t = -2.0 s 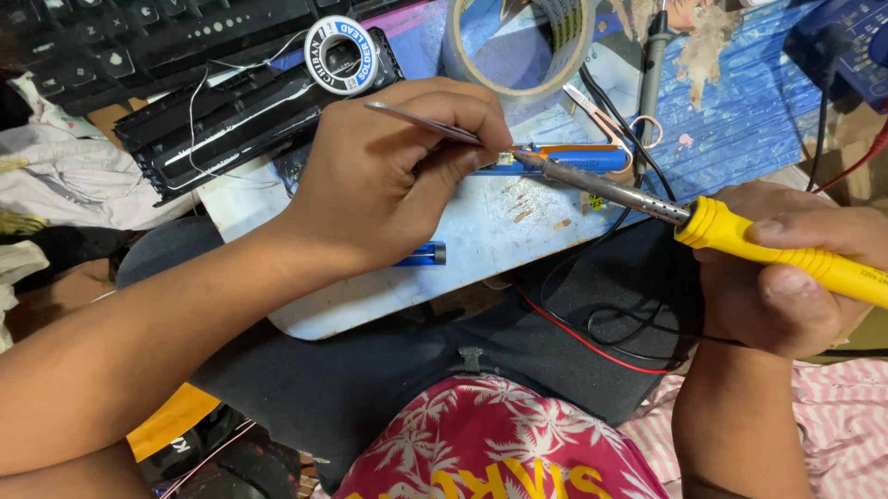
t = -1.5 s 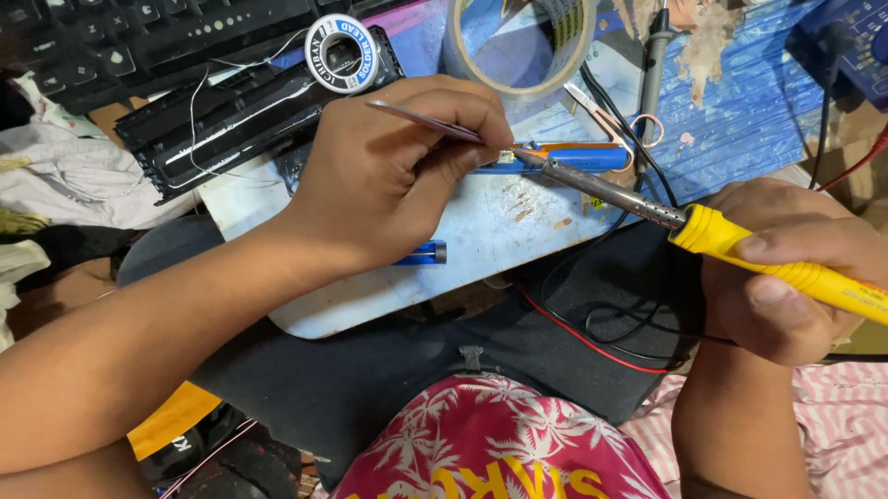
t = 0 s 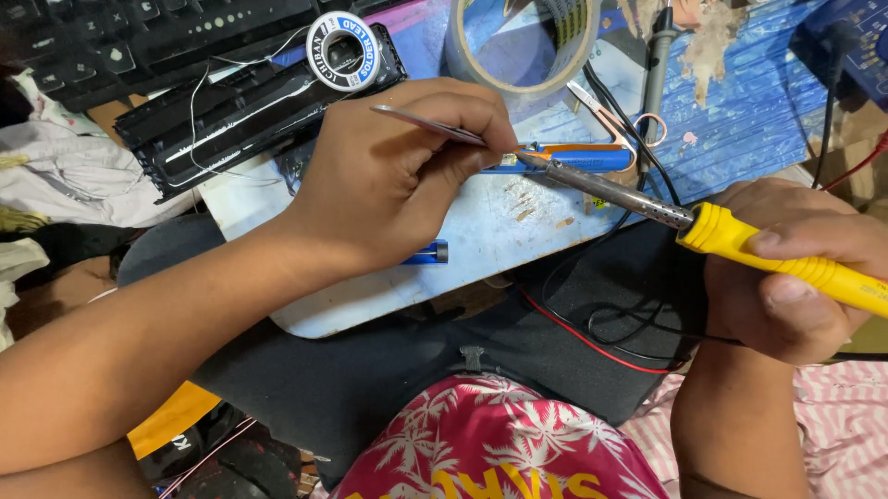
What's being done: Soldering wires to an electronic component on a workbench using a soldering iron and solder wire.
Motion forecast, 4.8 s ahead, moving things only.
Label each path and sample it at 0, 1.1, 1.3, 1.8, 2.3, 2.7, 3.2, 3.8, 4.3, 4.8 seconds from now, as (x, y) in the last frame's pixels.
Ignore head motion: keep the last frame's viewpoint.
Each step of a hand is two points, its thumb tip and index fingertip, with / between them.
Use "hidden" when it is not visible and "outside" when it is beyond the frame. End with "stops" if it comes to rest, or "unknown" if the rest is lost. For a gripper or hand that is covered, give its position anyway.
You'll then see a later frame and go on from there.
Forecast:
right hand: (778, 286)/(761, 246) (770, 285)/(749, 247) (767, 287)/(747, 251) (762, 293)/(746, 256) stops

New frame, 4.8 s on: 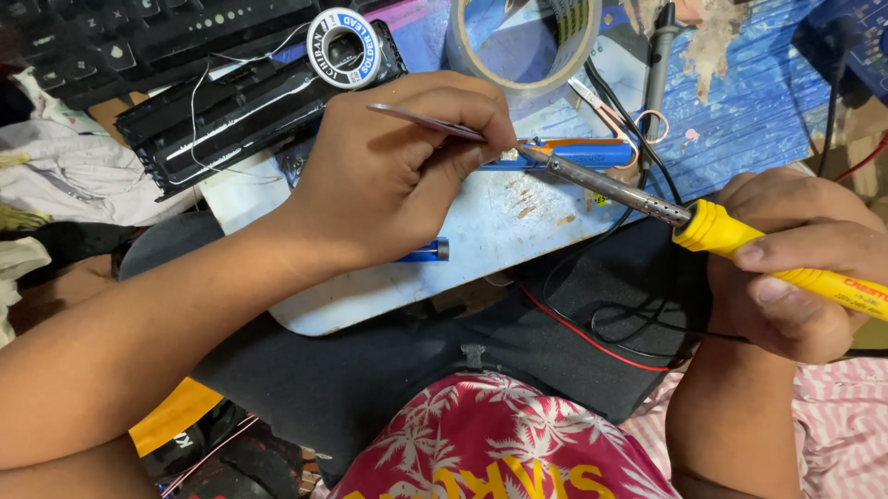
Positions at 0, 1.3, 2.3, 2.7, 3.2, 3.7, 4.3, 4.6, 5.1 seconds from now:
right hand: (759, 292)/(743, 259) (757, 293)/(743, 258) (756, 291)/(743, 256) (757, 294)/(743, 256) (758, 293)/(741, 257) (757, 293)/(740, 257) (757, 289)/(743, 252) (763, 288)/(745, 252) (775, 277)/(754, 234)

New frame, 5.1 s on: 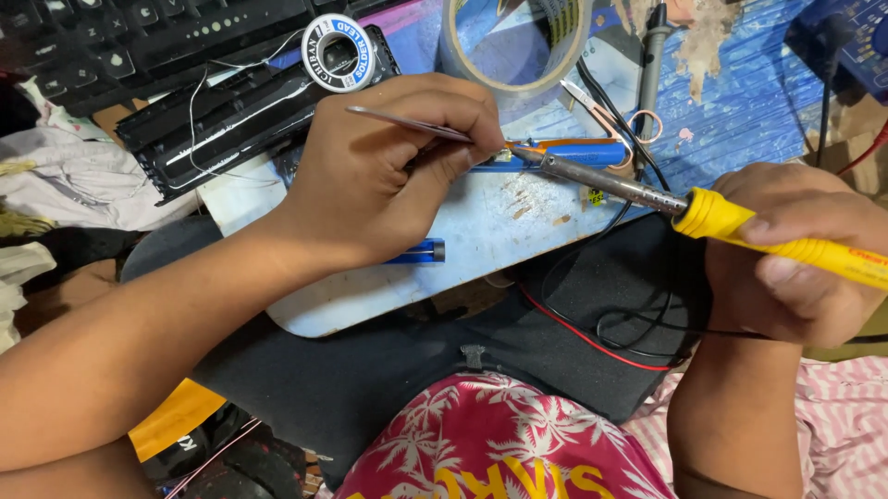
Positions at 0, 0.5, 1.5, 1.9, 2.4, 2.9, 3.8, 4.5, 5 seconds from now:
yellow soldering iron: (697, 213) (707, 186) stops
right hand: (771, 275)/(749, 232) (803, 223)/(767, 183) (795, 234)/(764, 191) (794, 234)/(763, 191) (792, 235)/(763, 194) (790, 236)/(763, 192) (798, 240)/(769, 196) stops

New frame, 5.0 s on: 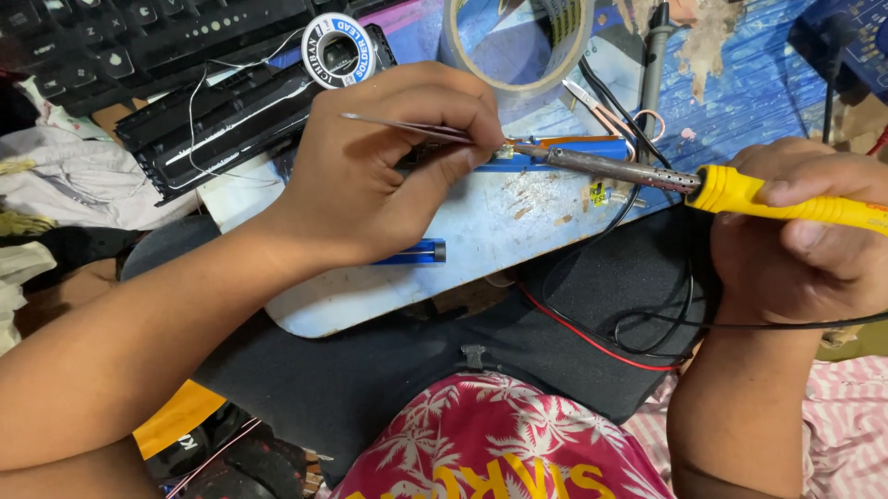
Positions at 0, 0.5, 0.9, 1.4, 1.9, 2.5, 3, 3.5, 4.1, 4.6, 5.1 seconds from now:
yellow soldering iron: (709, 189) (709, 188) (709, 186) (715, 164) stops
right hand: (798, 239)/(770, 197) (799, 239)/(771, 196) (798, 235)/(766, 192) (810, 194)/(778, 161) (810, 188)/(775, 154) (811, 180)/(777, 150) stops

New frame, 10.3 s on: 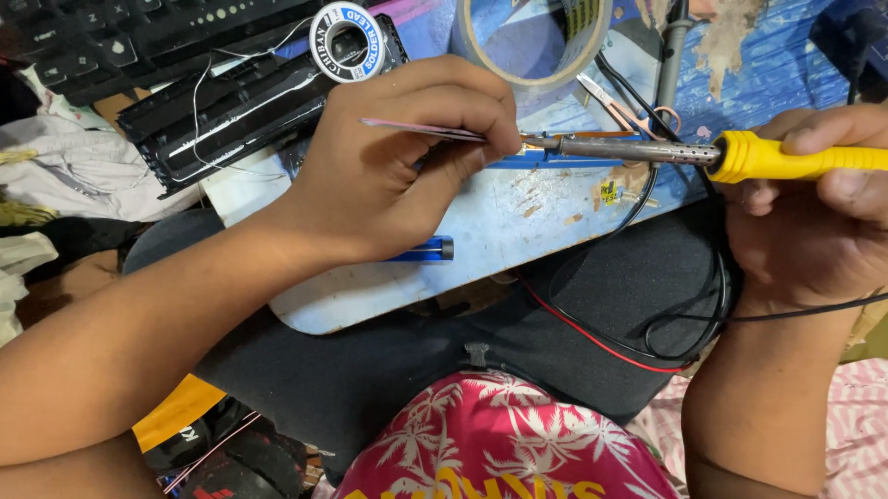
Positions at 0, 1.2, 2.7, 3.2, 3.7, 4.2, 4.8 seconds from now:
right hand: (834, 181)/(798, 147) (825, 164)/(786, 129) (826, 169)/(788, 137) stops

